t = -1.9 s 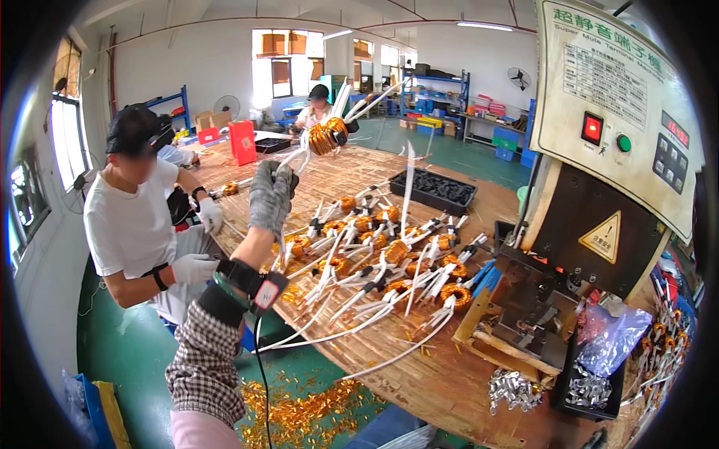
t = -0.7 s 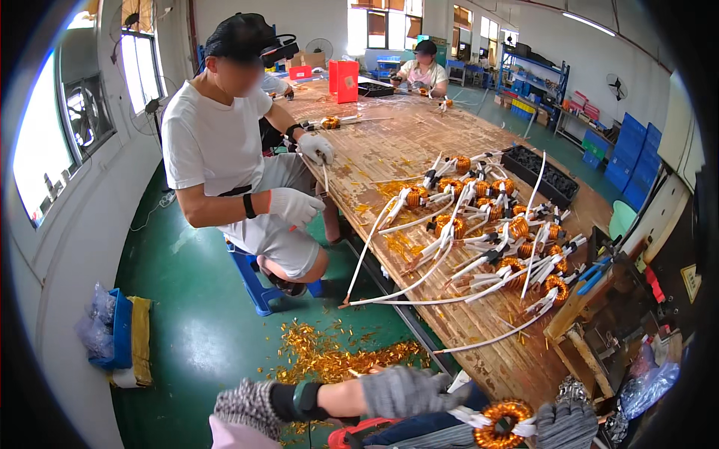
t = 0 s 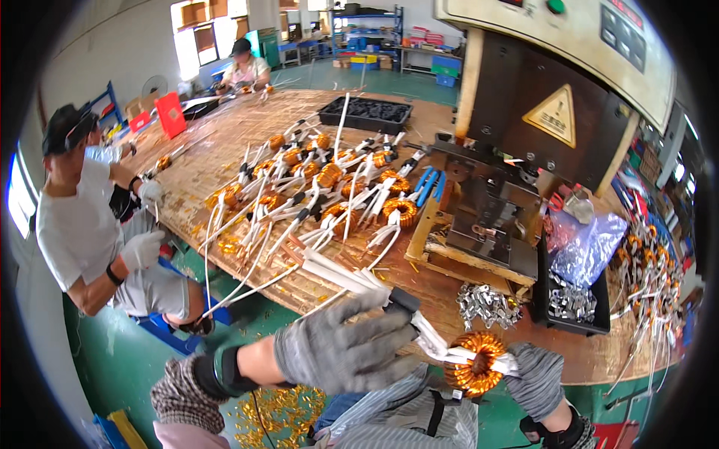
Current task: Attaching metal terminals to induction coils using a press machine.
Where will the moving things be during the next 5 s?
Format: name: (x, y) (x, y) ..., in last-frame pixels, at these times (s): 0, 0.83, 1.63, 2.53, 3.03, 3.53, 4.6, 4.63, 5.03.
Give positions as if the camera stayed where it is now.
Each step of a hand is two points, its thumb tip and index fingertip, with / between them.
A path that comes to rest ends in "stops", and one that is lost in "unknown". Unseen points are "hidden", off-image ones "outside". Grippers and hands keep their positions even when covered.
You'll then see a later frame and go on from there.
copper toroidal coil with white leads: (476, 363) (488, 379) (482, 363) (493, 346) (483, 367) (475, 363) (500, 375) (503, 379) (506, 382)
left hand: (381, 357)/(405, 353) (370, 232)/(381, 205) (346, 237)/(336, 201) (369, 233)/(383, 248) (296, 210)/(327, 219) (343, 241)/(364, 241) (378, 246)/(383, 227) (373, 246)/(382, 226) (326, 230)/(337, 213)
right hand: (500, 374)/(508, 356) (493, 378)/(481, 365) (471, 387)/(459, 369) (481, 382)/(473, 365) (503, 376)/(511, 363) (509, 380)/(510, 363) (517, 385)/(525, 374) (516, 390)/(525, 379) (521, 391)/(529, 384)

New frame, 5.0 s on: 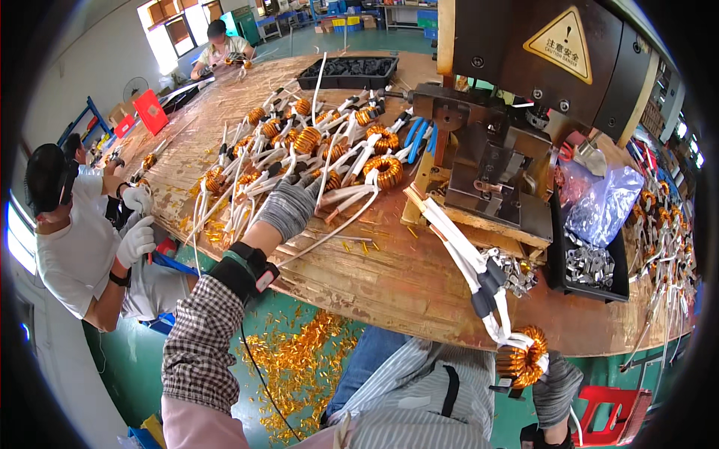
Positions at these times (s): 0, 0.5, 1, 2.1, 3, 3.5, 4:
copper toroidal coil with white leads: (522, 356) (523, 353) (514, 364) (505, 354) (433, 290) (389, 260) (383, 266)
copper toroidal coil with white leads: (326, 182) (310, 176) stops
left hand: (315, 198)/(325, 178) (268, 184)/(277, 176) (353, 179)/(340, 174) (350, 199)/(364, 187) (389, 253)/(398, 252) (344, 234)/(363, 234) (423, 298)/(441, 274)
right hand: (538, 366)/(546, 359) (537, 363)/(546, 358) (530, 374)/(541, 369) (523, 363)/(534, 351) (477, 328)/(493, 303) (436, 299)/(451, 282) (444, 313)/(461, 290)

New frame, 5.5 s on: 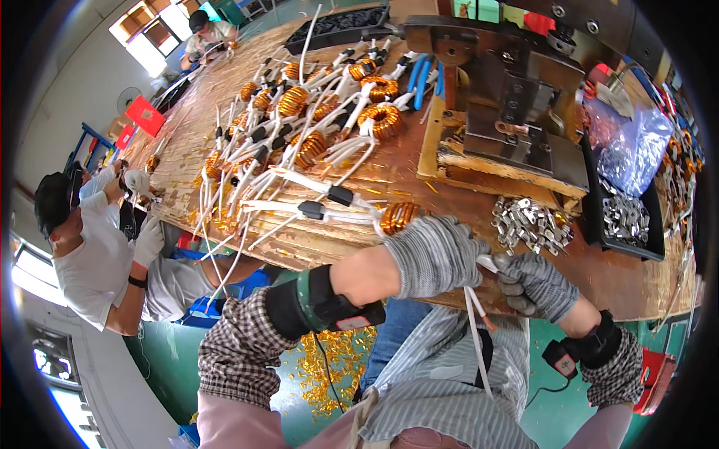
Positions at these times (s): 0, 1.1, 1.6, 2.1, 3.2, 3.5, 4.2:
copper toroidal coil with white leads: (399, 220) (389, 222) (400, 225) (418, 229) (402, 226) stops
silver ring terminal: hidden hidden hidden hidden (518, 258) (520, 257) (500, 262)
left hand: (465, 274)/(473, 256) (487, 275)/(500, 248) (483, 258)/(485, 243) (492, 258)/(498, 244) (490, 256)/(496, 240) (493, 263)/(500, 244) (489, 267)/(499, 234)
right hand: (503, 257)/(512, 283) (499, 281)/(489, 261) (624, 204)/(629, 198) (658, 196)/(656, 193) (529, 264)/(523, 255) (534, 262)/(527, 253) (513, 265)/(503, 249)

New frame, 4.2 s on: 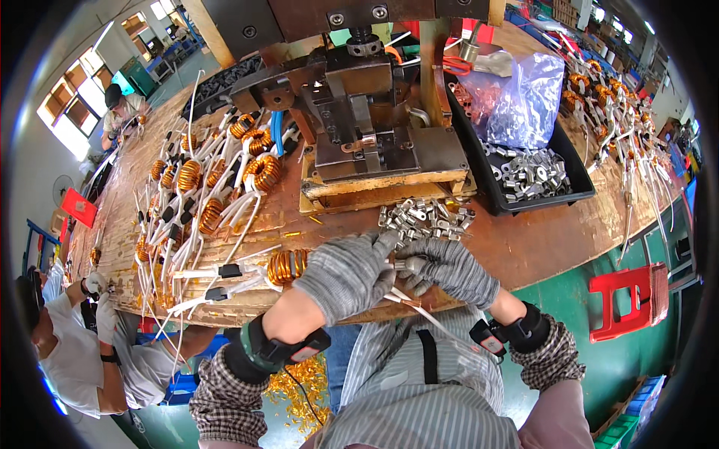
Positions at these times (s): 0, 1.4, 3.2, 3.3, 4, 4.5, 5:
copper toroidal coil with white leads: (289, 267) (297, 259) (291, 265) (290, 264) (292, 270) (261, 198) (256, 159)
silver ring terminal: (399, 265) hidden (404, 270) (404, 269) (415, 259) (408, 184) (387, 140)
copper-colored terminal lug: (358, 144) (358, 140) (320, 144) (320, 144) (320, 144) hidden hidden
left hand: (387, 274)/(387, 240) (343, 149)/(330, 141) (272, 236)/(276, 230) (272, 239)/(277, 236) (299, 288)/(286, 252) (268, 226)/(253, 177) (265, 186)/(249, 140)
right hand: (412, 264)/(399, 252) (364, 297)/(375, 252) (498, 253)/(499, 248) (460, 262)/(461, 251) (427, 261)/(420, 254) (426, 176)/(417, 169) (400, 134)/(396, 129)

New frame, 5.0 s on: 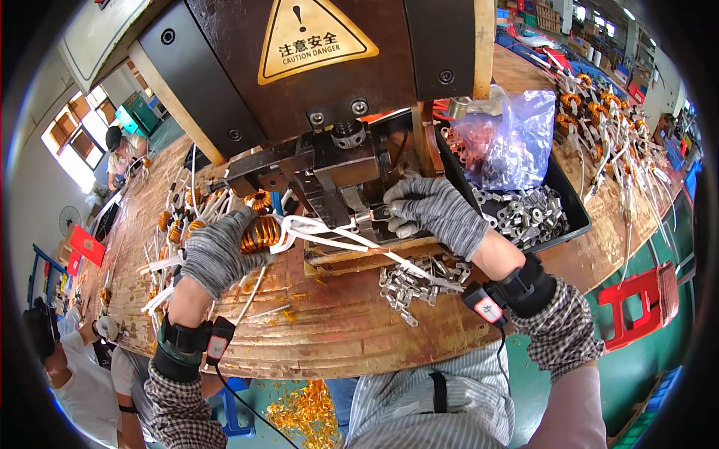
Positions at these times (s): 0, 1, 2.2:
copper toroidal coil with white leads: (259, 233) (261, 233) (132, 328)
left hand: (270, 259)/(251, 214) (271, 260)/(253, 215) (127, 336)/(134, 317)
right hand: (393, 205)/(389, 199) (512, 196)/(509, 194) (405, 340)/(398, 306)

